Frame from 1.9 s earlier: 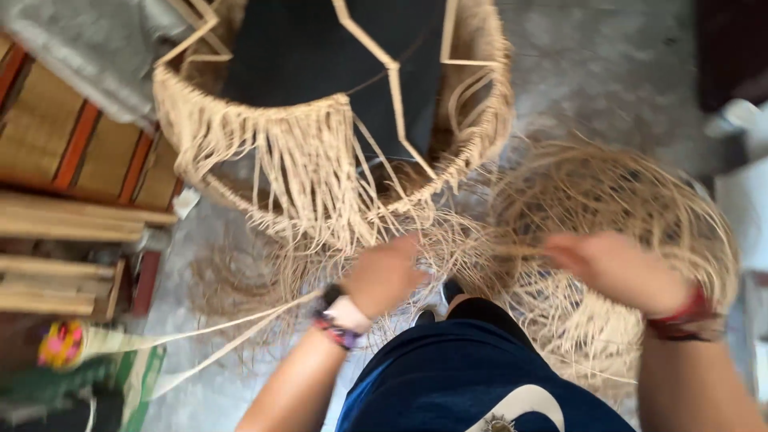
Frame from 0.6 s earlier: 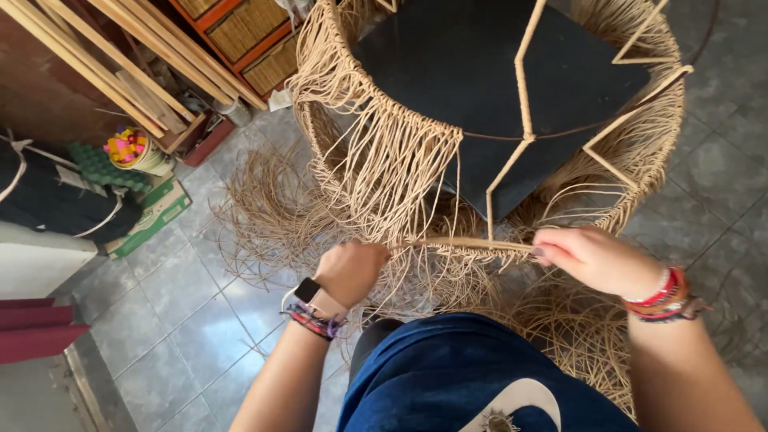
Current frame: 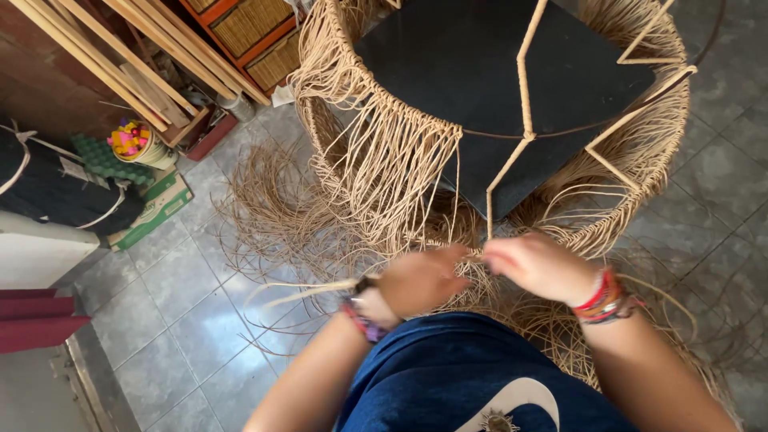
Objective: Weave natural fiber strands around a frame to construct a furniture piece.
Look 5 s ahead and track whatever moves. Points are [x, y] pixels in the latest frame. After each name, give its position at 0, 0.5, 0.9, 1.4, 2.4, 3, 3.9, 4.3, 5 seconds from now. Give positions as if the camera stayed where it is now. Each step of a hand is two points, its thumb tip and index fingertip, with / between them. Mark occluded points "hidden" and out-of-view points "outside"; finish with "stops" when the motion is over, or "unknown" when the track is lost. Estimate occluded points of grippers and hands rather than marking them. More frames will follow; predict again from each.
tan fiber strand: [475, 253] [460, 236] [454, 237] [450, 226] [464, 101] [501, 167] [499, 162] [494, 170] [483, 171]
left hand: [466, 277]/[466, 248] [392, 232]/[390, 238] [371, 225]/[365, 232] [369, 216]/[363, 222] [475, 195]/[477, 156] [494, 221]/[496, 213] [499, 187]/[500, 173] [496, 213]/[494, 220] [489, 203]/[496, 195]
right hand: [489, 261]/[491, 271] [545, 251]/[545, 266] [547, 258]/[555, 277] [546, 249]/[541, 250] [503, 110]/[499, 103] [504, 188]/[490, 181] [510, 169]/[503, 173] [499, 172]/[498, 172] [489, 164]/[488, 169]

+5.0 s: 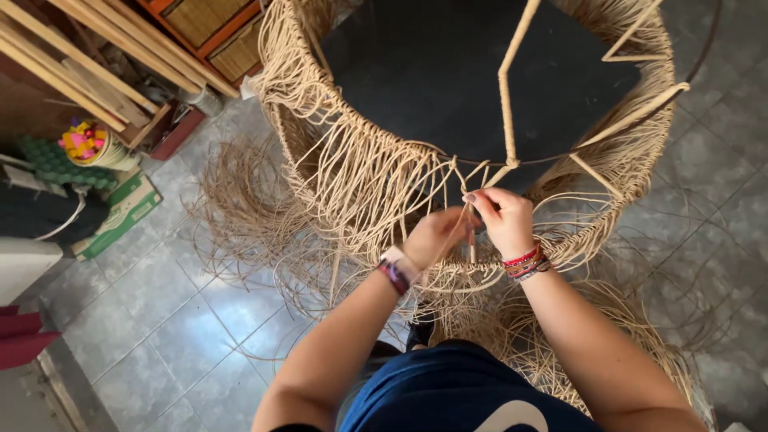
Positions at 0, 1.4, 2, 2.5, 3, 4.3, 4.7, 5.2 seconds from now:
tan fiber strand: [464, 198] [451, 200] [459, 208] [457, 212] [454, 205] [456, 196] [465, 189] [442, 199]
left hand: [471, 232]/[479, 222] [442, 255]/[433, 269] [487, 255]/[484, 275] [449, 325]/[459, 337] [479, 254]/[485, 278] [453, 238]/[436, 252] [443, 165]/[443, 159] [452, 183]/[463, 161]
right hand: [470, 192]/[470, 197] [458, 198]/[456, 197] [461, 201]/[458, 198] [462, 200]/[458, 199] [460, 199]/[456, 197] [464, 206]/[456, 202] [473, 205]/[462, 206] [459, 190]/[443, 183]

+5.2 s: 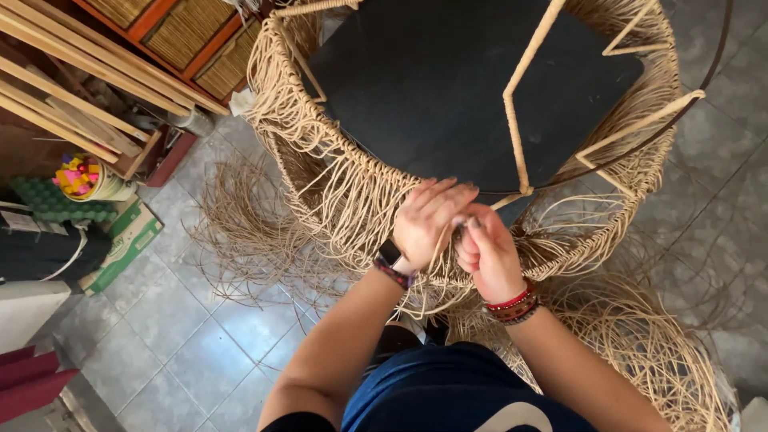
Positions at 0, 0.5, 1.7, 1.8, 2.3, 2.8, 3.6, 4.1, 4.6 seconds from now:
tan fiber strand: [456, 230] [464, 193] [447, 231] [445, 233] hidden hidden hidden hidden hidden
left hand: [467, 216]/[476, 192] [459, 146]/[449, 156] [374, 277]/[383, 252] [359, 280]/[364, 264] [496, 394]/[502, 393] outside outside outside outside
right hand: [474, 220]/[456, 212] [475, 231]/[460, 237] [448, 193]/[444, 182] [454, 199]/[446, 177] [510, 412]/[530, 387] outside outside outside outside

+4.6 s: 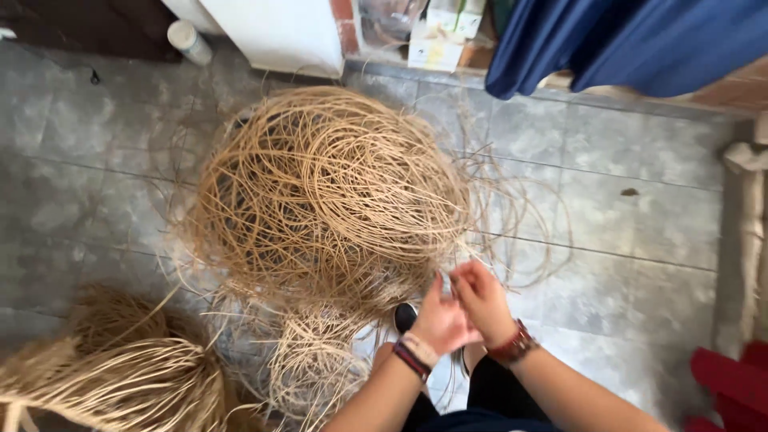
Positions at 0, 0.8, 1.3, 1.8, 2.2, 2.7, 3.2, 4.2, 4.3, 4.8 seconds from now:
tan fiber strand: [456, 254] [547, 259] [619, 294] [682, 345] [639, 323] outside [582, 341] [569, 289] [604, 290] [588, 263]
left hand: [435, 265]/[485, 275] [568, 420]/[556, 400] [635, 322]/[650, 342] [630, 260]/[657, 255] [697, 379]/[690, 389] [619, 374]/[650, 391] [630, 369]/[630, 342] [522, 216]/[536, 218] [600, 250]/[618, 256] [580, 239]/[595, 256]
right hand: [455, 279]/[452, 279] [560, 283]/[551, 305] [726, 371]/[655, 351] [701, 363]/[732, 394] [676, 344]/[639, 350] [702, 397]/[657, 395] [639, 363]/[641, 387] [613, 315]/[601, 356] [603, 288]/[573, 320] [609, 293]/[577, 318]

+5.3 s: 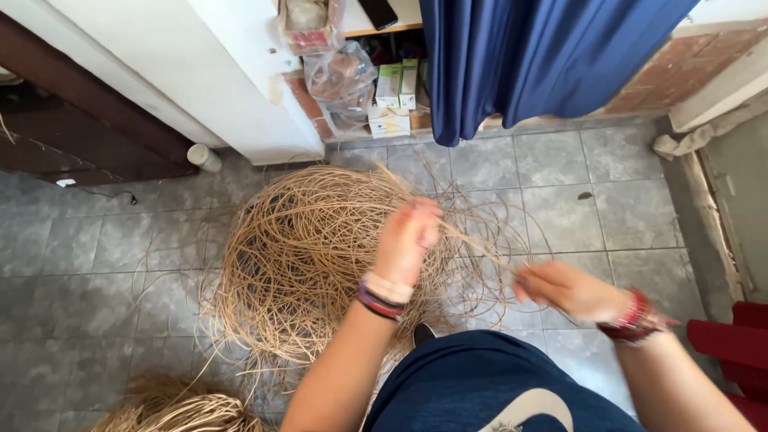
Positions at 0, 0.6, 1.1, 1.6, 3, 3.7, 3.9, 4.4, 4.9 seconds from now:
tan fiber strand: [474, 244] [501, 200] [525, 270] [532, 282] [627, 313] [480, 389] outside outside outside
left hand: [433, 212]/[444, 218] [503, 278]/[512, 276] [520, 257]/[544, 244] [546, 284]/[569, 269] [600, 343]/[598, 336] outside outside outside outside
right hand: [519, 273]/[516, 298] [529, 233]/[510, 249] [505, 280]/[498, 310] [515, 294]/[525, 325] [656, 316]/[657, 319] [542, 325]/[555, 324] outside outside outside

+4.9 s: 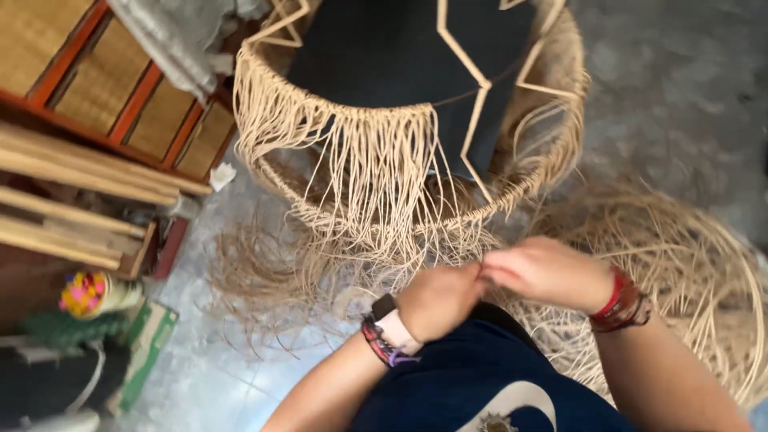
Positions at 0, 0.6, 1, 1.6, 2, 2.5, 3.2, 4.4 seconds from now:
tan fiber strand: [482, 266] [468, 187] [464, 175] [509, 161] [406, 111] [467, 127] [461, 121] [456, 139]
left hand: [474, 291]/[467, 277] [449, 200]/[441, 216] [422, 191]/[415, 205] [477, 185]/[445, 154] [448, 147]/[436, 113] [493, 168]/[496, 162] [484, 143]/[476, 137] [492, 191]/[500, 199]
right hand: [495, 273]/[491, 278] [509, 173]/[485, 170] [517, 156]/[496, 159] [537, 138]/[520, 142] [445, 103]/[447, 104] [489, 143]/[470, 141] [483, 134]/[475, 135] [458, 138]/[457, 141]

